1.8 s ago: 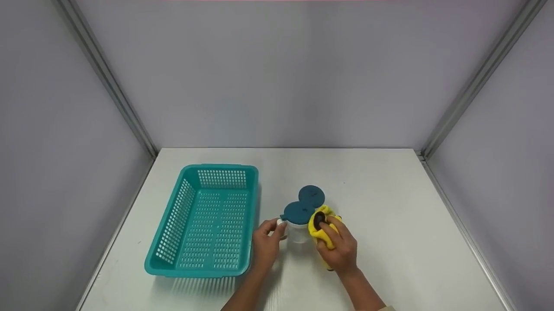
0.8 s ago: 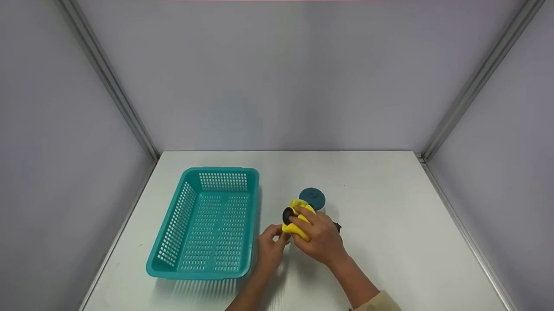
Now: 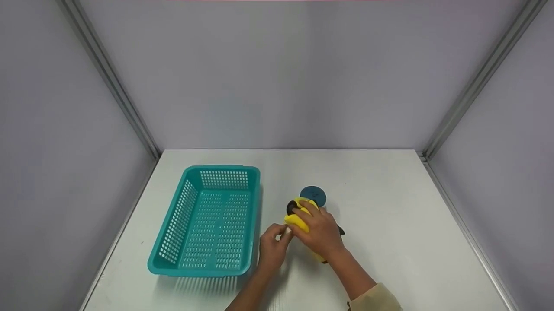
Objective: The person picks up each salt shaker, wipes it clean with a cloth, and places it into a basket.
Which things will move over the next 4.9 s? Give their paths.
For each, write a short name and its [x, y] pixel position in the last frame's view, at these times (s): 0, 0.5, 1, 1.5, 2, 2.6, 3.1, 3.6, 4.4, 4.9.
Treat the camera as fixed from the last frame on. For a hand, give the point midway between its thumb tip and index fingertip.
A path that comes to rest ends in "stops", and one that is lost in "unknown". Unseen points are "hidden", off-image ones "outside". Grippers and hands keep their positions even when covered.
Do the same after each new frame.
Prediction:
clear salt shaker with blue lid: [293, 232] [303, 233] [306, 233] [307, 231] [309, 231] [309, 231] [310, 231] [308, 230] [305, 236] [301, 243]
yellow cloth with dark trim: [301, 219] [317, 230] [326, 233] [325, 237] [325, 238] [327, 238] [328, 238] [326, 238] [319, 227] [301, 223]
right hand: [291, 217] [304, 211] [319, 208] [328, 212] [330, 215] [333, 216] [336, 219] [333, 217] [308, 220] [294, 225]

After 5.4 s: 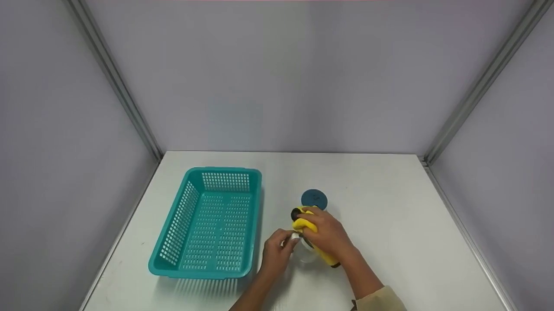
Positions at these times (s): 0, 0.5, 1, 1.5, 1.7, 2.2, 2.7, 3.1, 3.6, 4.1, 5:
clear salt shaker with blue lid: [305, 244] [310, 243] [310, 240] [309, 237] [309, 236] [308, 234] [304, 232] [300, 228] [296, 232] [295, 226] [303, 219]
yellow cloth with dark trim: [306, 225] [327, 237] [331, 236] [326, 235] [326, 235] [326, 228] [321, 224] [316, 226] [311, 227] [309, 233] [311, 237]
left hand: [297, 236] [295, 237] [293, 232] [292, 231] [293, 231] [295, 233] [293, 232] [293, 231] [293, 232] [292, 229] [288, 224]
right hand: [298, 223] [312, 217] [326, 215] [332, 219] [332, 220] [326, 223] [315, 228] [305, 233] [300, 233] [295, 240] [300, 245]

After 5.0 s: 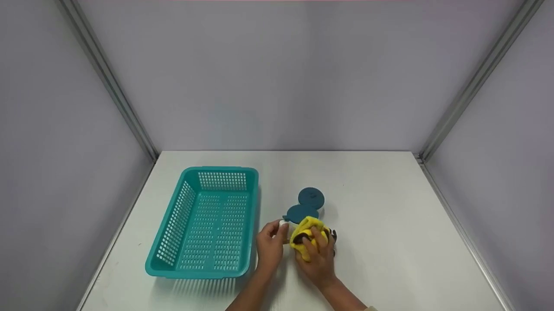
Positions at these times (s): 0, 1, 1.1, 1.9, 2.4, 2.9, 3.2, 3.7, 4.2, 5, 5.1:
clear salt shaker with blue lid: [300, 218] [306, 226] [307, 226] [310, 227] [311, 222] [307, 219] [301, 215] [300, 215] [300, 216] stops
yellow cloth with dark trim: [308, 235] [323, 238] [325, 238] [325, 240] [328, 231] [322, 228] [317, 226] [309, 234] [311, 238] stops
right hand: [298, 244] [334, 214] [334, 213] [331, 216] [342, 212] [324, 223] [309, 230] [292, 245] [291, 248] [313, 229] [316, 226]

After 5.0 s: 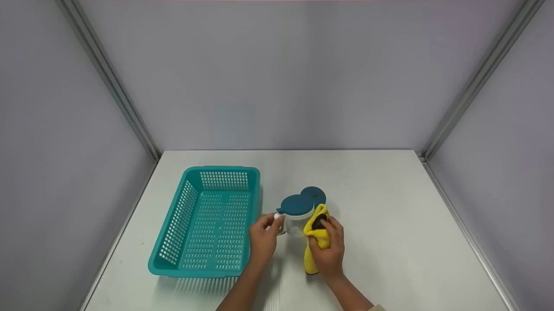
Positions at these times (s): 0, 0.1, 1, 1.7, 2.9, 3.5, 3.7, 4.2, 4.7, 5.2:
clear salt shaker with blue lid: [297, 215] [297, 215] [304, 218] [295, 218] [241, 220] [226, 219] [224, 219] [228, 220] [233, 219] [235, 217]
yellow cloth with dark trim: [316, 236] [317, 236] [316, 243] [327, 234] [334, 238] stops
left hand: [281, 216] [281, 216] [286, 220] [275, 217] [223, 222] [209, 218] [208, 217] [214, 216] [223, 216] [226, 237]
right hand: [315, 229] [318, 226] [328, 215] [335, 212] [331, 224] stops

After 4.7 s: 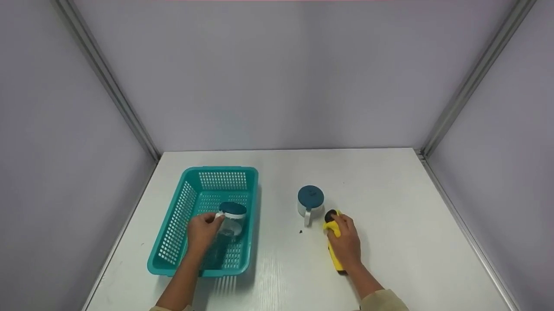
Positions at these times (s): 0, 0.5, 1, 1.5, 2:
clear salt shaker with blue lid: [231, 219] [233, 216] [233, 212] [233, 211] [237, 208]
left hand: [221, 216] [224, 236] [227, 232] [225, 228] [234, 201]

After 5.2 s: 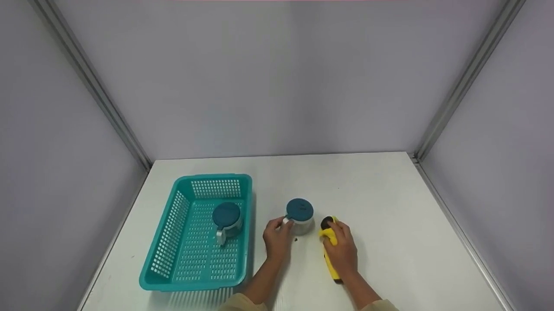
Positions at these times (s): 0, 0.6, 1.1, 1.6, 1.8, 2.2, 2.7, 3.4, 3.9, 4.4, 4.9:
clear salt shaker with blue lid: [299, 216] [299, 219] [305, 224] [304, 231] [303, 235] [302, 237] [299, 234] [291, 236] [297, 240] [298, 237] [295, 235]
yellow cloth with dark trim: [328, 244] [332, 244] [335, 246] [330, 243] [327, 244] [323, 246] [323, 242] [305, 230] [312, 235] [320, 240] [313, 233]
left hand: [289, 220] [286, 222] [290, 228] [289, 235] [289, 238] [291, 240] [285, 237] [286, 240] [287, 241] [286, 239] [284, 237]
right hand: [325, 230] [328, 230] [338, 223] [336, 218] [330, 220] [322, 224] [321, 222] [295, 235] [302, 222] [312, 214] [307, 221]

